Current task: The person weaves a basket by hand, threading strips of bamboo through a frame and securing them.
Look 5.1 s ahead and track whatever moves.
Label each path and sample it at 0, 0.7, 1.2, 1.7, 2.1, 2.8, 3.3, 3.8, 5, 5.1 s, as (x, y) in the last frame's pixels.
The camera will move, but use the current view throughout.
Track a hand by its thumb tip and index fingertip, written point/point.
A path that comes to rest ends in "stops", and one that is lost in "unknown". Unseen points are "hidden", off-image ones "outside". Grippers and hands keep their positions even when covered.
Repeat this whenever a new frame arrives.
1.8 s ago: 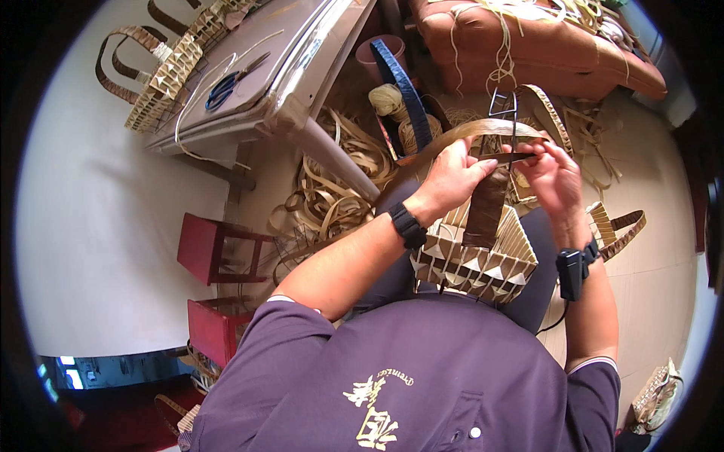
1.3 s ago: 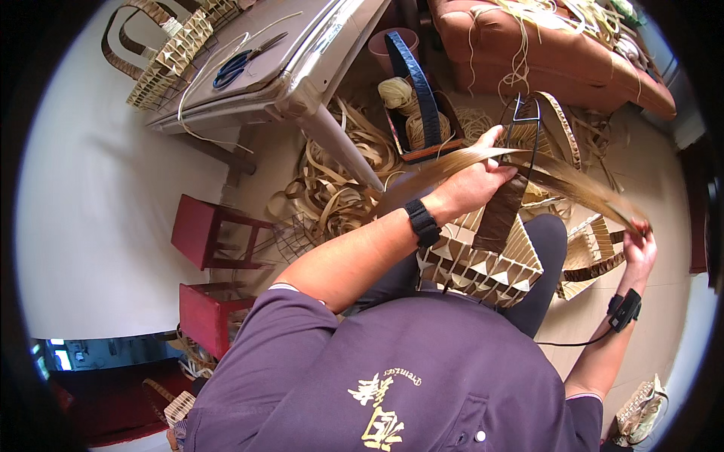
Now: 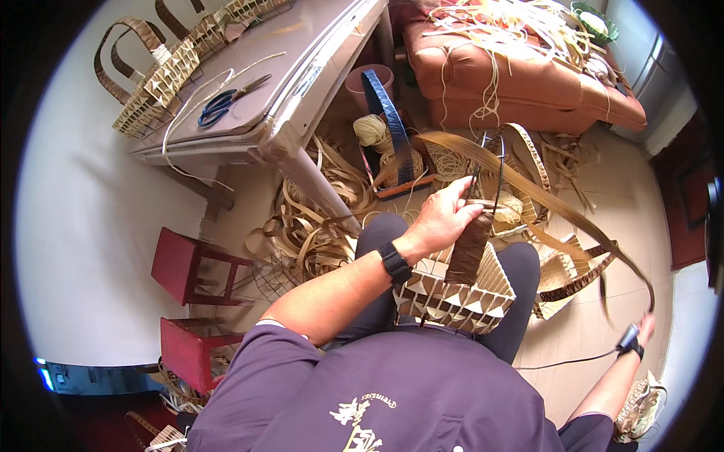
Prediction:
woven basket with partly wrapped wire handle: (457, 282) (449, 279) (449, 282) (450, 279) (452, 283) (455, 282) (448, 275) stops
long brown bamboo strip: (554, 205) (449, 151) (513, 242) (493, 200) (501, 213) (514, 196) (518, 185) (519, 189) (488, 196) (497, 181)
left hand: (485, 217)/(481, 204) (470, 214)/(470, 217) (482, 212)/(475, 218) (483, 215)/(486, 218) (487, 230)/(488, 228) (482, 211)/(474, 214) (472, 213)/(490, 187) (462, 196)/(479, 175) (463, 205)/(474, 190) (463, 204)/(472, 201)
right hand: (644, 280)/(645, 275) (516, 201)/(511, 193) (648, 271)/(652, 269) (518, 192)/(504, 206) (528, 211)/(521, 225) (489, 208)/(495, 185) (478, 200)/(460, 213) (467, 204)/(453, 212) (460, 205)/(448, 215) (464, 207)/(452, 218)

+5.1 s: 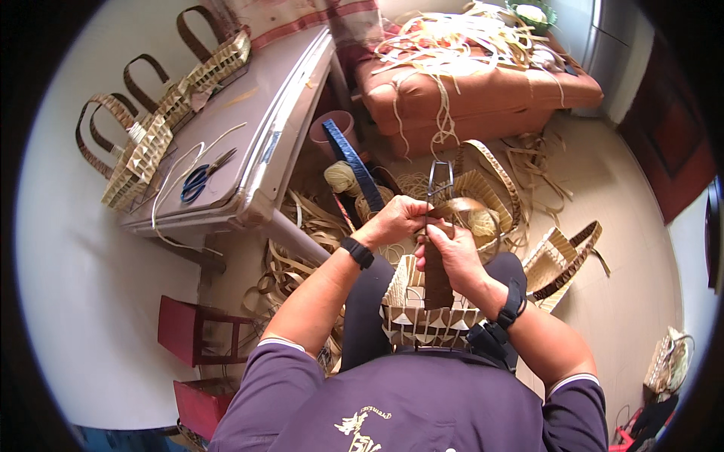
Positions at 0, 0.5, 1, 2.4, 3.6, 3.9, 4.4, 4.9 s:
long brown bamboo strip: (466, 205) (382, 245) (440, 215) (386, 219) (406, 226) (384, 201) (391, 206) (390, 205)
left hand: (439, 233)/(446, 228) (319, 310)/(305, 307) (408, 223)/(411, 222) (280, 291)/(275, 295) (398, 226)/(407, 246) (441, 223)/(435, 243) (441, 233)/(430, 239) (438, 223)/(447, 229)
right hand: (438, 236)/(430, 249) (432, 230)/(426, 244) (441, 234)/(434, 246) (436, 236)/(427, 251) (433, 233)/(425, 249) (438, 230)/(426, 242) (446, 222)/(430, 233) (455, 239)/(455, 239)

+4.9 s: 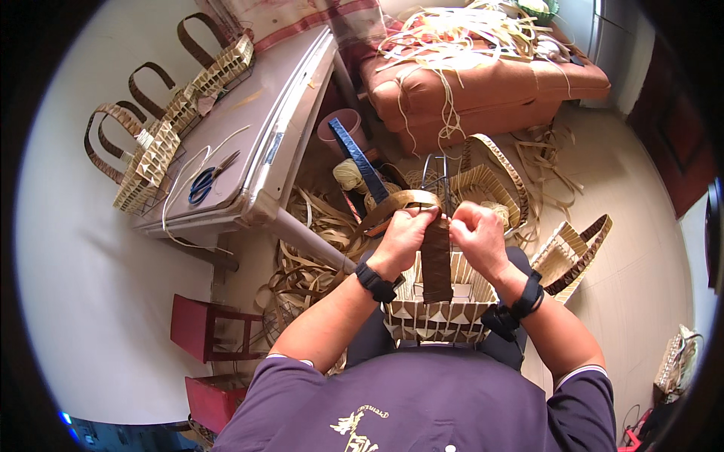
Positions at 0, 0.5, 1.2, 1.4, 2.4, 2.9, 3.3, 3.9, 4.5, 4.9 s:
long brown bamboo strip: (396, 201) (403, 194) (534, 216) (416, 212) (513, 220) (486, 212) (523, 192) (480, 205) (481, 194) (422, 218)
left hand: (444, 218)/(453, 224) (441, 218)/(454, 219) (459, 221)/(470, 224) (457, 223)/(470, 226) (462, 219)/(472, 225) (470, 219)/(480, 230) (485, 231)/(484, 228) (471, 220)/(462, 226) (458, 220)/(473, 196) (353, 241)/(354, 246)
right hand: (461, 234)/(462, 234) (456, 239)/(445, 219) (644, 234)/(642, 228) (520, 208)/(505, 190) (618, 221)/(612, 214) (506, 211)/(498, 240) (506, 189)/(500, 206) (473, 217)/(461, 216) (471, 206)/(458, 217) (476, 213)/(461, 225)

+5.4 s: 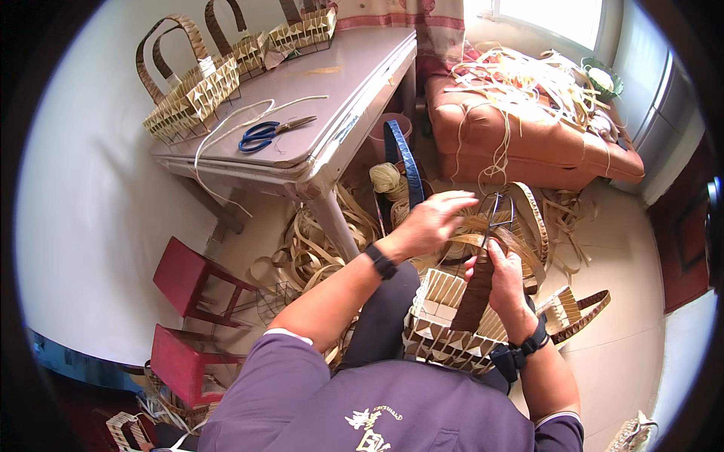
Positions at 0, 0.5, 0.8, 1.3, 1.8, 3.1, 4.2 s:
long brown bamboo strip: (469, 238) (452, 227) (378, 248) (454, 239) (493, 240) (415, 251) (440, 232)
left hand: (466, 231)/(478, 216) (428, 237)/(427, 237) (265, 307)/(260, 313) (419, 254)/(425, 251) (472, 261)/(475, 247) (340, 271)/(336, 265) (517, 236)/(512, 250)

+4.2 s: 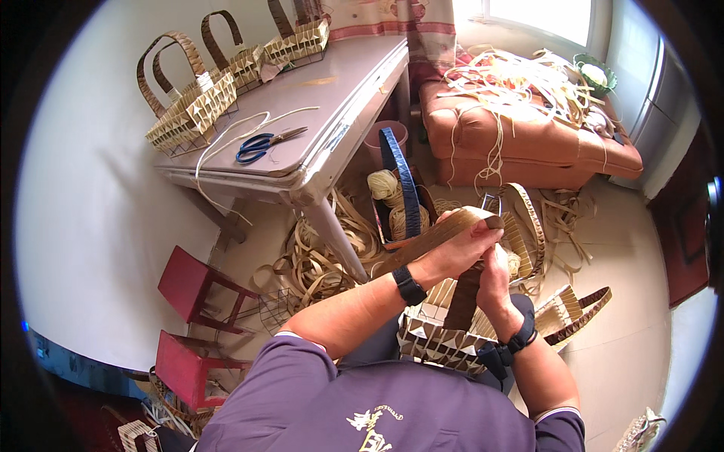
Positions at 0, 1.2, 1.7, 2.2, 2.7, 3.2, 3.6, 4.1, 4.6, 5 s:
long brown bamboo strip: (436, 235) (442, 204) (447, 221) (464, 224) (479, 225) (447, 214) (538, 259) (458, 206) (550, 281) (500, 236)
left hand: (511, 237)/(507, 251) (471, 246)/(460, 256) (465, 245)/(470, 248) (466, 246)/(471, 249) (486, 242)/(487, 247) (483, 241)/(484, 245) (486, 230)/(484, 213) (488, 236)/(494, 223) (491, 231)/(483, 211) (485, 233)/(492, 216)
right hand: (498, 239)/(481, 242) (488, 245)/(484, 240) (504, 259)/(504, 246) (530, 252)/(524, 248) (553, 263)/(550, 261) (510, 246)/(508, 233) (613, 298)/(614, 293) (509, 253)/(510, 235) (623, 357)/(624, 357) (576, 281)/(575, 263)

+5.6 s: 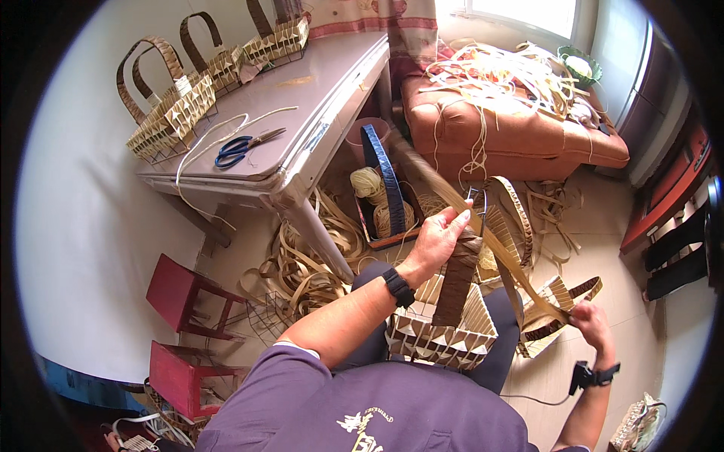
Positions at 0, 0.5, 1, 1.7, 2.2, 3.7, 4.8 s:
long brown bamboo strip: (498, 249) (497, 262) (531, 255) (504, 251) (515, 249) (499, 259) (415, 237)
left hand: (475, 226)/(482, 216) (478, 232)/(490, 224) (482, 241)/(486, 245) (481, 242)/(487, 250) (479, 230)/(485, 244) (483, 235)/(489, 231) (317, 264)/(321, 265)
right hand: (583, 328)/(587, 325) (529, 306)/(524, 289) (562, 284)/(559, 285) (549, 286)/(532, 267) (558, 275)/(540, 262) (505, 237)/(519, 238) (485, 241)/(484, 222)

